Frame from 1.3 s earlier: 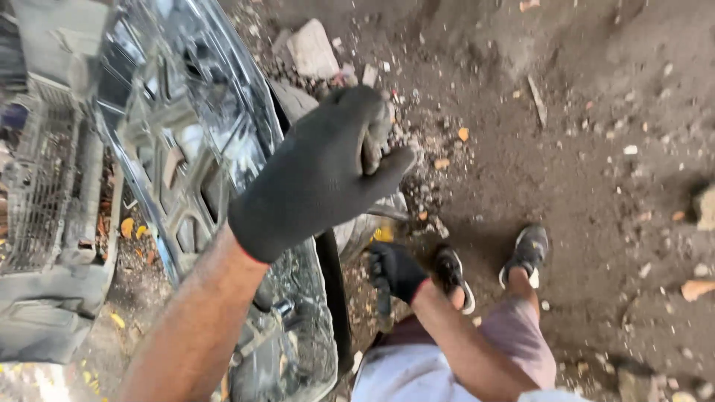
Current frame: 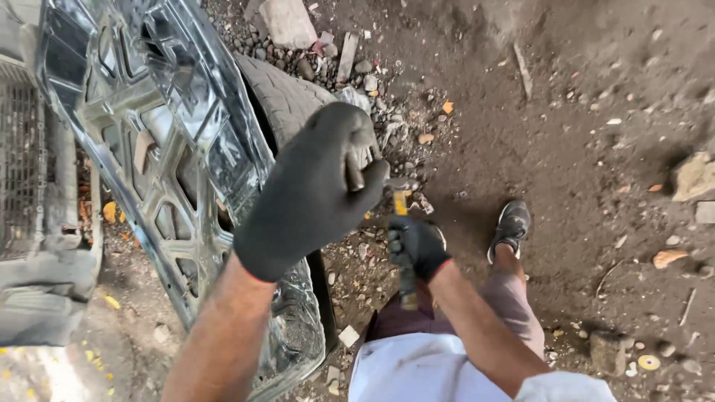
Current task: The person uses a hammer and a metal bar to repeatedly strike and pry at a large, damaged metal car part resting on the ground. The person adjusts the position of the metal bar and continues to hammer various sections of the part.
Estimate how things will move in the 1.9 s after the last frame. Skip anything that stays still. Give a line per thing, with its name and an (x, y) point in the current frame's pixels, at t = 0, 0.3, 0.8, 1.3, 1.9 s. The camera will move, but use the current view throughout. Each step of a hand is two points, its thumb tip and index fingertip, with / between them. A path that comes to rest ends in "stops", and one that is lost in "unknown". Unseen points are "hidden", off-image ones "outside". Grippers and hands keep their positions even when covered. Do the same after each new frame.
hammer with yellow and black handle: (402, 223) (383, 243) (400, 226) (379, 241) (364, 246)
short metal bar: (353, 170) (341, 156) (338, 170) (342, 177) (310, 176)
left hand: (386, 162)/(364, 131) (388, 161)/(362, 143) (381, 176)/(343, 163) (383, 184)/(352, 163) (353, 172)/(326, 159)
right hand: (390, 219)/(391, 228) (374, 249)/(382, 259) (382, 237)/(391, 249) (371, 241)/(375, 248) (356, 247)/(366, 258)

